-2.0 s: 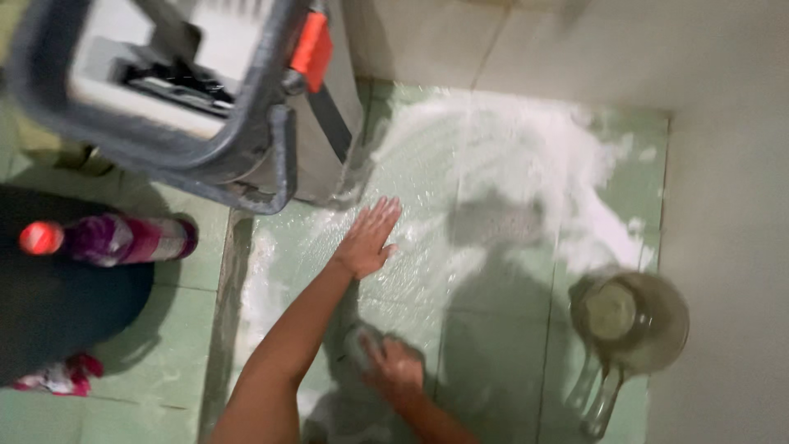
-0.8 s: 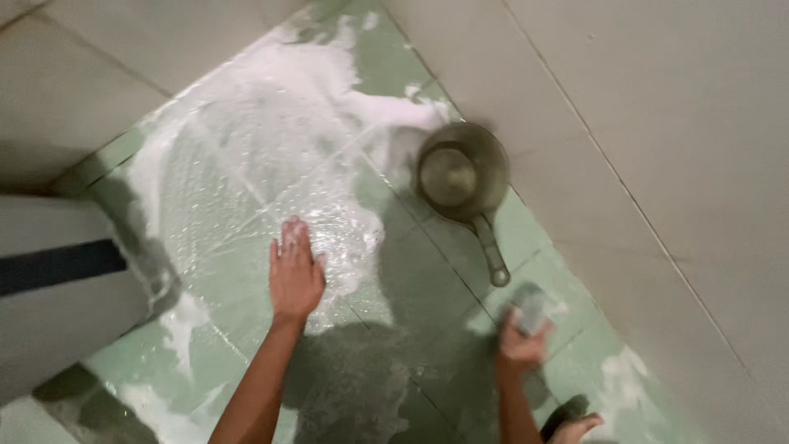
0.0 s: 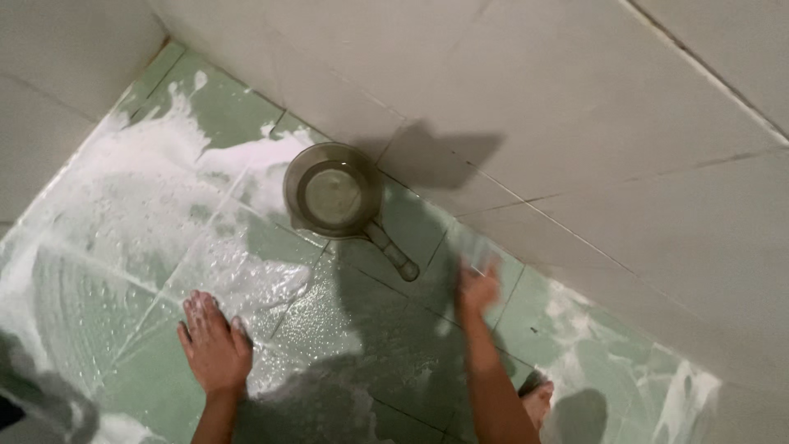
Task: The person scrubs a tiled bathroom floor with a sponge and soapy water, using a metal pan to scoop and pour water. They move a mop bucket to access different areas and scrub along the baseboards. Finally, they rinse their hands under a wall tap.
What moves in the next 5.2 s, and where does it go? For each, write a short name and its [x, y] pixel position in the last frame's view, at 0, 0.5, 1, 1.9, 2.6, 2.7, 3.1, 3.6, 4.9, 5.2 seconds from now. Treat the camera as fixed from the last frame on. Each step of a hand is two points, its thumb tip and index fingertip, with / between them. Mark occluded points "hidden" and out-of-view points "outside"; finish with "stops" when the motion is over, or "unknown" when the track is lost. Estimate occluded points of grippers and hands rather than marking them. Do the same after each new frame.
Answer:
hand scrub brush: [478, 257] [571, 307] [443, 215] [346, 281] [523, 274] [462, 273] [565, 339] [468, 246] [304, 256] [310, 226]
translucent water dipper with handle: [335, 195] [335, 195] [316, 188] [202, 256] [202, 256] [202, 256] [202, 256] [202, 256] [51, 261] [14, 282]
left hand: [234, 317]/[205, 294] [360, 286]/[365, 272] [346, 233]/[339, 239] [226, 281]/[230, 279] [286, 252]/[284, 251] [297, 251]/[295, 248] [291, 244]/[289, 247] [271, 268]/[270, 266] [163, 312]/[167, 316] [56, 378]/[58, 383]
right hand: [463, 257]/[495, 255] [558, 316]/[585, 299] [435, 227]/[453, 200] [345, 295]/[356, 261] [519, 283]/[557, 284] [441, 281]/[472, 265] [569, 349]/[606, 356] [432, 262]/[463, 255] [290, 286]/[290, 248] [312, 242]/[324, 208]

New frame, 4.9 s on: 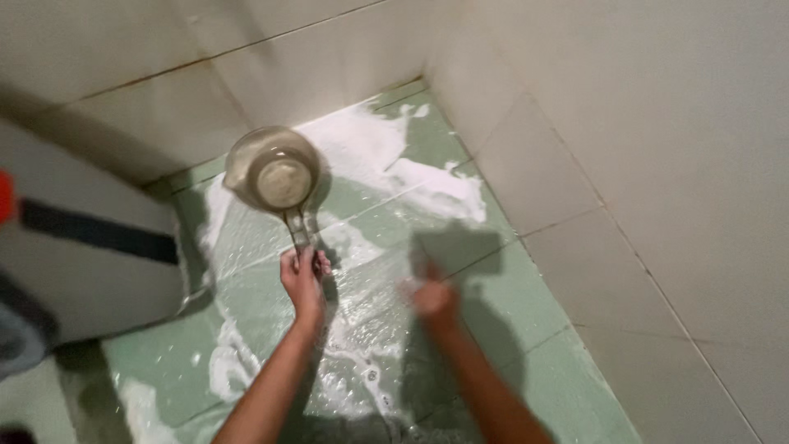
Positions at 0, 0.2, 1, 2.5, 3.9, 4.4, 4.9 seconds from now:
hand scrub brush: [422, 269] [431, 249] [410, 217] [395, 90] [401, 99] [305, 173] [399, 121]
translucent water dipper with handle: [275, 175] [247, 177] [229, 176] stops
left hand: [307, 251]/[306, 256] [221, 256]/[216, 261] [284, 276]/[274, 256] [325, 283]/[305, 251] [337, 246]/[319, 216] [339, 240]/[320, 211] [332, 241]/[316, 212]
right hand: [397, 287]/[414, 257] [426, 262]/[450, 240] [398, 237]/[412, 210] [399, 114]/[406, 85] [399, 101]/[410, 117] [296, 185]/[301, 195] [402, 96]/[412, 111]

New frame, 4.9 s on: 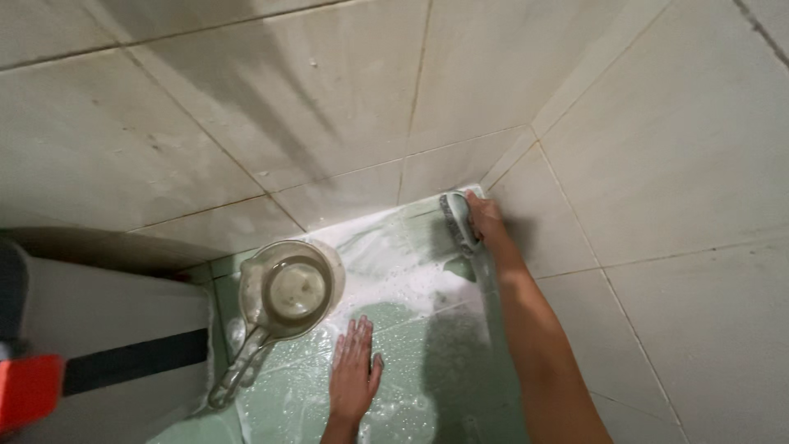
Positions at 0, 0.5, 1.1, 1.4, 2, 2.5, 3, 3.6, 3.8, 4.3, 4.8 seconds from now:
hand scrub brush: [460, 220] [451, 214] [442, 222] [479, 204] [402, 223] [490, 215] [525, 308] [511, 292] [488, 224] [538, 322] [478, 198]
right hand: [467, 197]/[475, 211] [428, 218]/[445, 207] [422, 224]/[445, 219] [457, 215]/[480, 206] [390, 231]/[409, 218] [480, 221]/[503, 223] [513, 315]/[534, 315] [484, 306]/[503, 280] [480, 233]/[497, 233] [526, 328]/[545, 328] [470, 209]/[486, 206]

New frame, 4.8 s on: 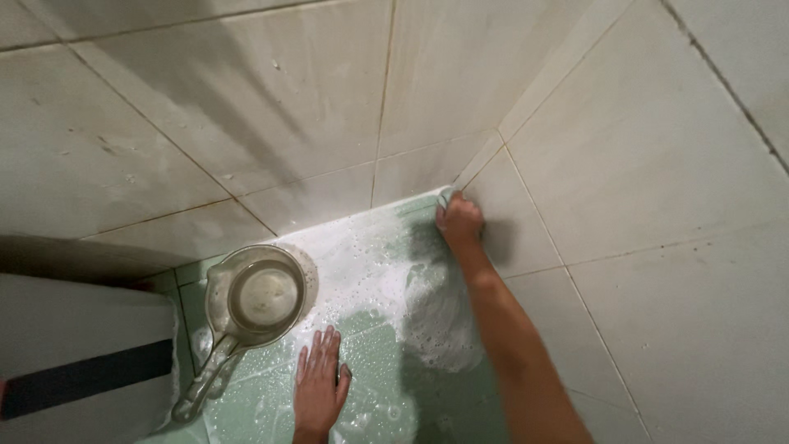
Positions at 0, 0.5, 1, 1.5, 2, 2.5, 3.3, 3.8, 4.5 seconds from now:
hand scrub brush: [448, 200] [522, 380] [411, 277] [395, 303] [415, 227] [408, 322] [273, 321] [373, 273] [221, 264]
translucent water dipper with handle: [256, 297] [256, 297] [256, 297] [256, 297] [256, 297] [259, 293] [223, 432] outside outside
left hand: [342, 366]/[333, 333] [347, 363]/[337, 329] [347, 371]/[336, 337] [341, 372]/[331, 337] [303, 378]/[308, 359] [229, 363]/[198, 355] outside outside [251, 427]/[241, 416]
right hand: [440, 211]/[455, 207] [510, 382]/[533, 370] [398, 288]/[412, 274] [383, 318]/[388, 305] [425, 231]/[439, 236] [397, 336]/[397, 323] [262, 337]/[272, 319] [352, 280]/[372, 268] [220, 275]/[233, 258]

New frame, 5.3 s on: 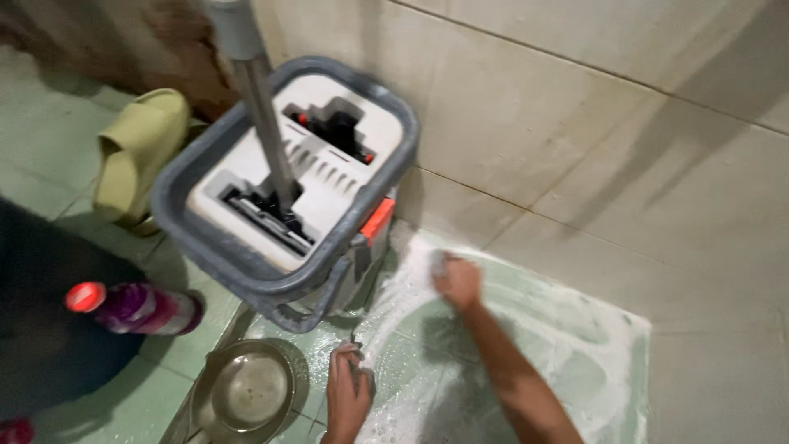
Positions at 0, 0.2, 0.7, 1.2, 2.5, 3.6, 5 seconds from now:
hand scrub brush: [441, 264] [357, 333] [427, 243] [442, 360] [575, 345] [404, 400] [308, 427]
translucent water dipper with handle: [244, 392] [244, 392] [244, 392] [244, 392] [244, 392] [247, 417] outside
left hand: [361, 371]/[355, 355] [354, 369]/[349, 360] [345, 388]/[341, 367] [354, 392]/[346, 364] [409, 416]/[420, 381] outside outside
right hand: [431, 271]/[443, 263] [357, 347]/[363, 343] [417, 248]/[434, 240] [436, 350]/[437, 338] [561, 336]/[583, 348] [403, 422]/[398, 380] [290, 426]/[302, 410]

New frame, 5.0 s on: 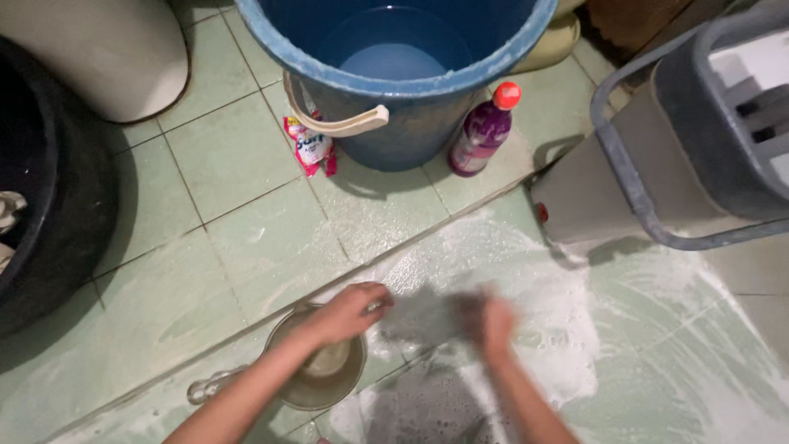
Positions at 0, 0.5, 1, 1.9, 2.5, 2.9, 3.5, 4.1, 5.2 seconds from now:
hand scrub brush: [477, 308] [468, 241] [449, 238] [282, 317] [299, 234] [420, 226] [592, 363] [701, 219] [611, 271]
gray mop bucket with mop: [684, 148] [684, 148] [684, 148] [684, 148] [684, 148] [684, 148] [684, 148] [715, 140] [507, 231]
left hand: [384, 309]/[389, 302] [292, 250]/[299, 232] [280, 253]/[286, 232] [257, 218]/[253, 186] [187, 273]/[184, 246] [195, 264]/[196, 238] [464, 245]/[459, 231] [631, 78]/[588, 75] [403, 173]/[391, 183]
right hand: [465, 298]/[476, 294] [467, 232]/[467, 237] [434, 239]/[446, 240] [267, 316]/[270, 315] [289, 247]/[300, 246] [396, 234]/[424, 226] [587, 345]/[598, 354] [691, 216]/[690, 210] [614, 261]/[611, 254]

